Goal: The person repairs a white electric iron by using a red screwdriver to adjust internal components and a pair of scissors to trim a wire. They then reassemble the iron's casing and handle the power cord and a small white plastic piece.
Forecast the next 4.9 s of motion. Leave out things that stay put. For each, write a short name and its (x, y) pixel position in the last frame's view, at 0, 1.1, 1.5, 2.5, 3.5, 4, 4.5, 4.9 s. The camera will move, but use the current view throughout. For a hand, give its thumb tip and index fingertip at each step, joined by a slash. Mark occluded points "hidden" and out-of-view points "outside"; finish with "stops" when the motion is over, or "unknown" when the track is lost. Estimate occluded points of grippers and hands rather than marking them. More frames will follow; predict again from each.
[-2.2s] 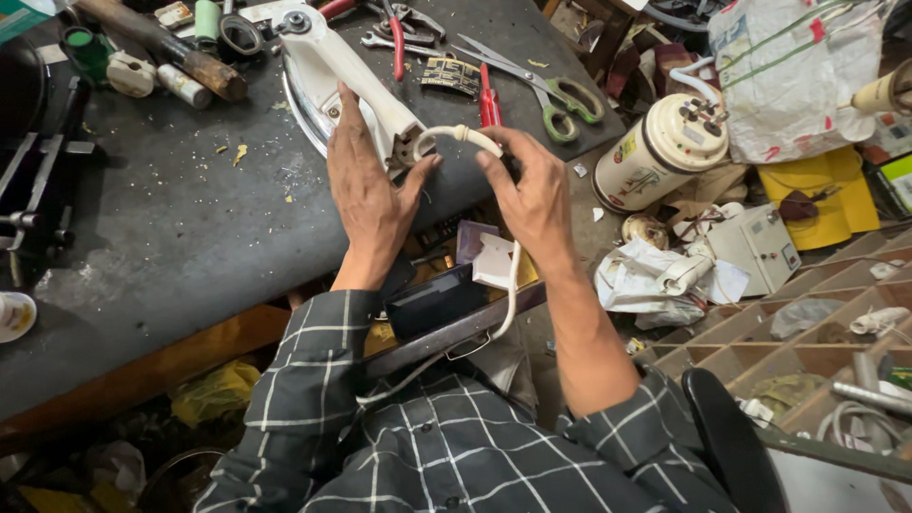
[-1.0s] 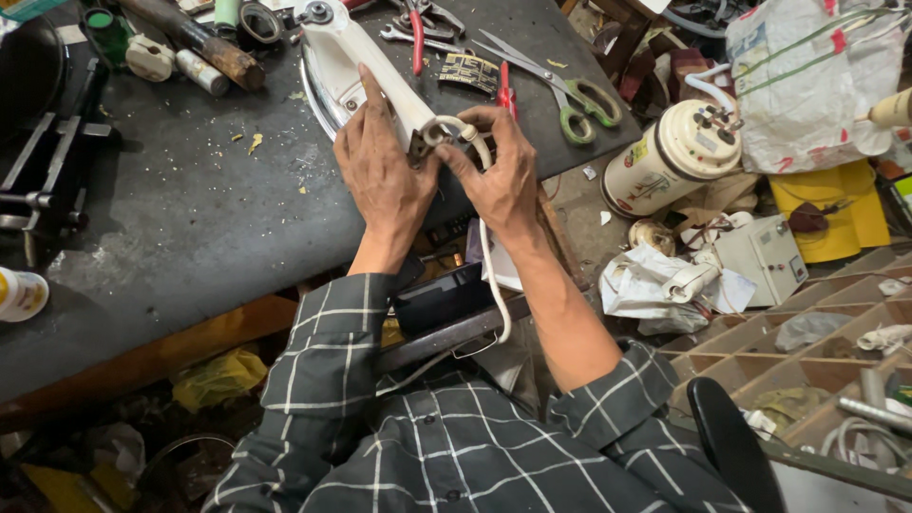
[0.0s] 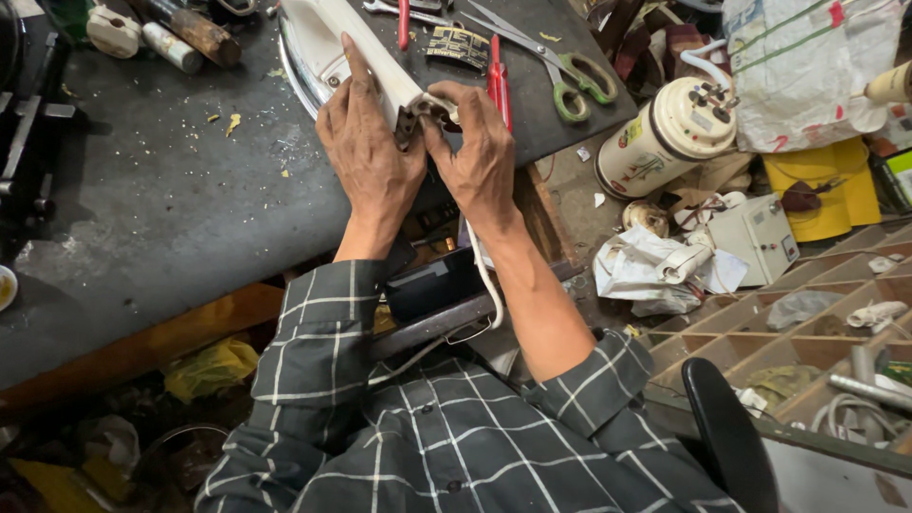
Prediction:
white electric iron: (346, 50) (353, 66) stops
white power cord: (477, 251) (485, 246) (490, 241) (505, 227) (507, 224) (496, 227) (521, 223) (523, 216)
left hand: (428, 104)/(339, 12) (434, 109)/(339, 29) (430, 93)/(332, 22) (442, 119)/(331, 27) (442, 111)/(328, 10) (440, 112)/(323, 13) (440, 118)/(324, 30) (437, 129)/(331, 39)
right hand: (416, 107)/(434, 78) (425, 114)/(437, 92) (435, 124)/(436, 100) (438, 121)/(450, 101) (440, 115)/(437, 94) (456, 119)/(461, 140) (460, 117)/(459, 99) (459, 119)/(462, 98)

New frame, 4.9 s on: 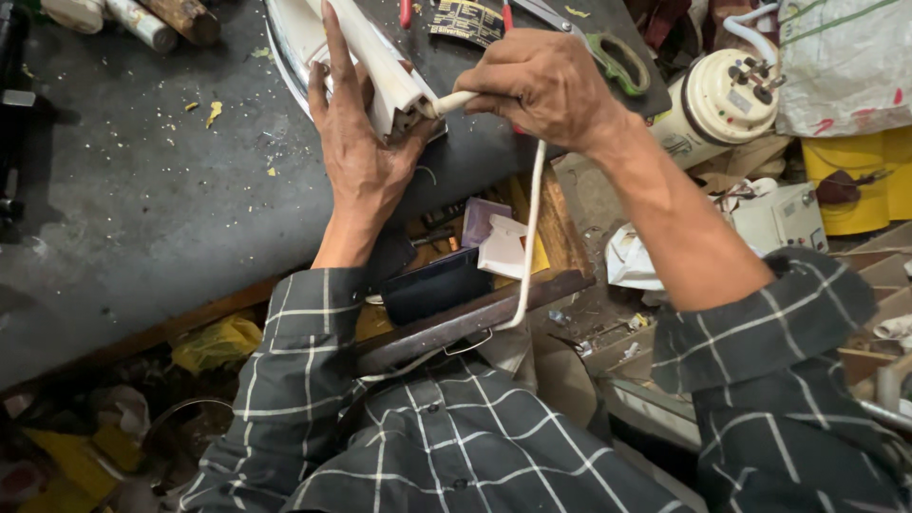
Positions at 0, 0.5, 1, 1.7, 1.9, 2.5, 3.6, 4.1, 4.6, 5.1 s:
white electric iron: (353, 48) (349, 49) (348, 47) (350, 51) (348, 49) (352, 47) (357, 46) (350, 45) (348, 41) (339, 36)
white power cord: (533, 214) (534, 195) (528, 168) (524, 148) (523, 160) (516, 164) (520, 257) stops
white plastic rear cover: (504, 248) (504, 248) (504, 248) (504, 248) (504, 248) (504, 248) (494, 252) (515, 247) (515, 183) (434, 152)
left hand: (442, 120)/(319, 20) (443, 129)/(318, 34) (443, 136)/(320, 42) (444, 136)/(321, 43) (442, 136)/(324, 37) (440, 132)/(333, 28) (431, 121)/(336, 30) (437, 122)/(332, 21) (437, 121)/(343, 16) (423, 125)/outside
right hand: (467, 110)/(471, 86) (478, 104)/(455, 97) (484, 111)/(454, 97) (479, 95)/(453, 84) (456, 127)/(446, 95) (457, 126)/(450, 101) (505, 278)/(511, 234) (508, 284)/(513, 210) (513, 225)/(526, 121) (436, 165)/(408, 98)

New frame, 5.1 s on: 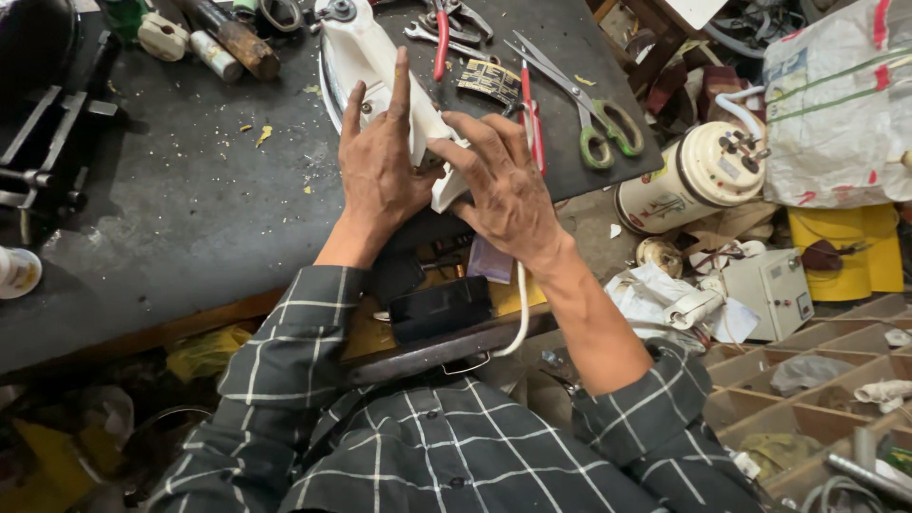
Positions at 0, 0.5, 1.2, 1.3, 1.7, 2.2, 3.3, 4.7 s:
white power cord: (523, 292) (523, 292) (523, 292) (523, 292) (523, 292) (523, 292) (513, 233) (515, 202)
white plastic rear cover: (450, 185) (447, 181) (444, 176) (444, 175) (434, 170) (437, 163) (440, 161) (435, 168)
left hand: (441, 162)/(396, 56) (441, 166)/(412, 55) (420, 190)/(414, 63) (440, 197)/(408, 66) (455, 182)/(387, 64) (458, 166)/(377, 65) (460, 177)/(376, 75) (443, 177)/(392, 87)
right hand: (450, 197)/(434, 139) (443, 196)/(430, 135) (437, 191)/(422, 131) (445, 192)/(423, 133) (460, 190)/(442, 120) (456, 184)/(446, 108) (456, 163)/(456, 135) (466, 158)/(457, 140)

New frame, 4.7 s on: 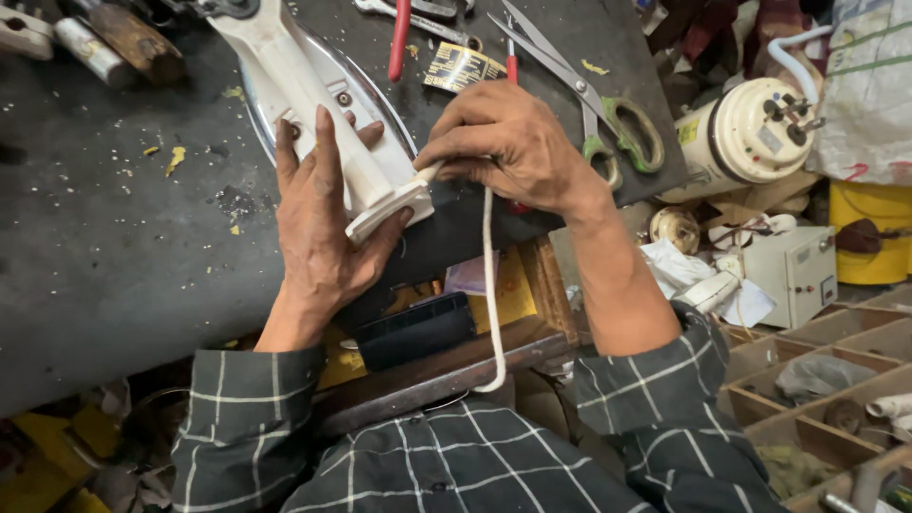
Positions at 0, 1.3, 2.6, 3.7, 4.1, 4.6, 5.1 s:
white electric iron: (322, 108) (322, 114) (323, 95) (328, 108) (338, 98) (319, 114) (327, 102)
white power cord: (489, 256) (472, 345) stops
white plastic rear cover: (388, 211) (407, 191) hidden hidden (408, 201) (389, 220) (399, 220)
left hand: (407, 205)/(318, 114) (421, 203)/(275, 112) (404, 205)/(287, 113) (396, 202)/(293, 107) (419, 202)/(319, 102) (397, 192)/(300, 114) (403, 200)/(350, 95)
right hand: (435, 183)/(424, 159) (514, 280)/(518, 277) (346, 229)/(333, 212) (383, 203)/(382, 198) (389, 188)/(387, 181) (397, 193)/(386, 183) (356, 209)/(337, 192)

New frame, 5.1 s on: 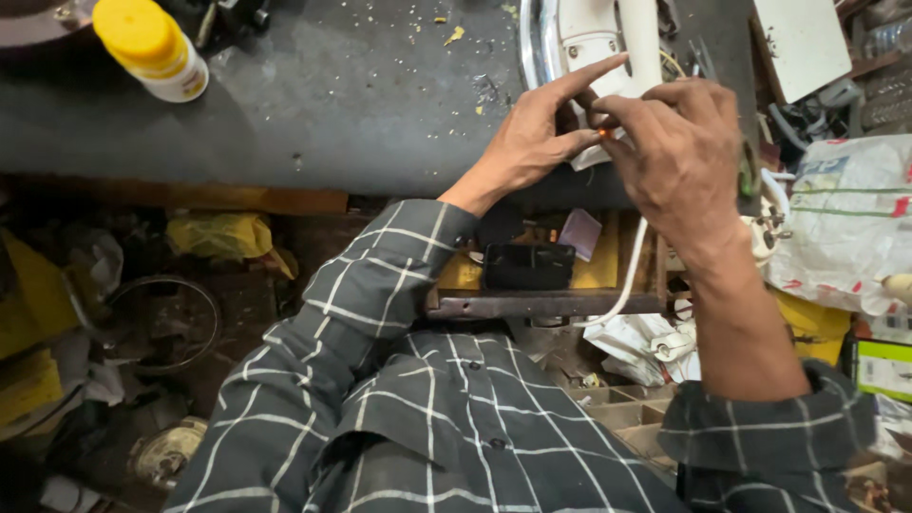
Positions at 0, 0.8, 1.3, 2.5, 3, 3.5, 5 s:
white electric iron: (596, 50) (597, 57) (606, 58) (614, 52) stops
white plastic rear cover: (591, 157) (623, 146) (628, 151) (645, 166) (646, 172) stops
small orange indicator cap: (604, 134) (601, 142) (602, 148) (610, 162) (611, 167) (609, 167) (615, 160)
left hand: (598, 144)/(624, 50) (597, 144)/(615, 66) (597, 155)/(640, 34) (608, 170)/(634, 62) (603, 172)/(630, 64) (594, 169)/(634, 57) (608, 164)/(642, 63)
right hand: (599, 128)/(604, 108) (637, 148)/(672, 108) (563, 171)/(690, 119) (598, 171)/(681, 141) (598, 175)/(683, 149) (600, 181)/(683, 151) (575, 197)/(695, 137)

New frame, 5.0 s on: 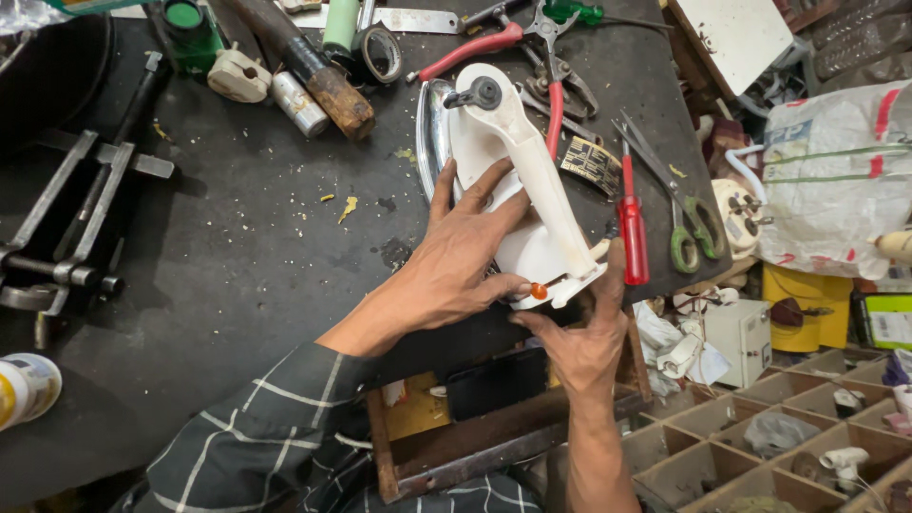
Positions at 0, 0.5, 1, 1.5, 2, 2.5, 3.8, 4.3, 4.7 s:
white electric iron: (510, 178) (510, 177) (511, 177) (509, 175) (505, 166) (501, 164) (502, 169) (497, 165) (511, 177)
white power cord: (604, 384) (604, 384) (604, 384) (604, 384) (604, 384) (610, 365) (628, 363) (635, 367) (634, 348)
white plastic rear cover: (577, 285) (572, 283) (574, 282) (567, 282) (557, 275) (552, 273) (523, 257) (506, 253) (516, 256)
small orange indicator cap: (539, 291) (536, 292) (536, 288) (531, 288) (518, 279) (515, 279) hidden hidden hidden
left hand: (533, 294)/(543, 187) (548, 298)/(553, 209) (548, 317)/(549, 213) (529, 303)/(540, 203) (535, 287)/(534, 199) (541, 287)/(535, 196) (526, 274)/(529, 197) (530, 265)/(514, 186) (539, 264)/(534, 201)
right hand: (514, 314)/(618, 238) (514, 314)/(612, 236) (539, 301)/(602, 235) (542, 289)/(584, 240) (566, 279)/(602, 232) (566, 273)/(583, 248) (563, 265)/(565, 241) (552, 261)/(561, 242) (619, 227)/(611, 203)

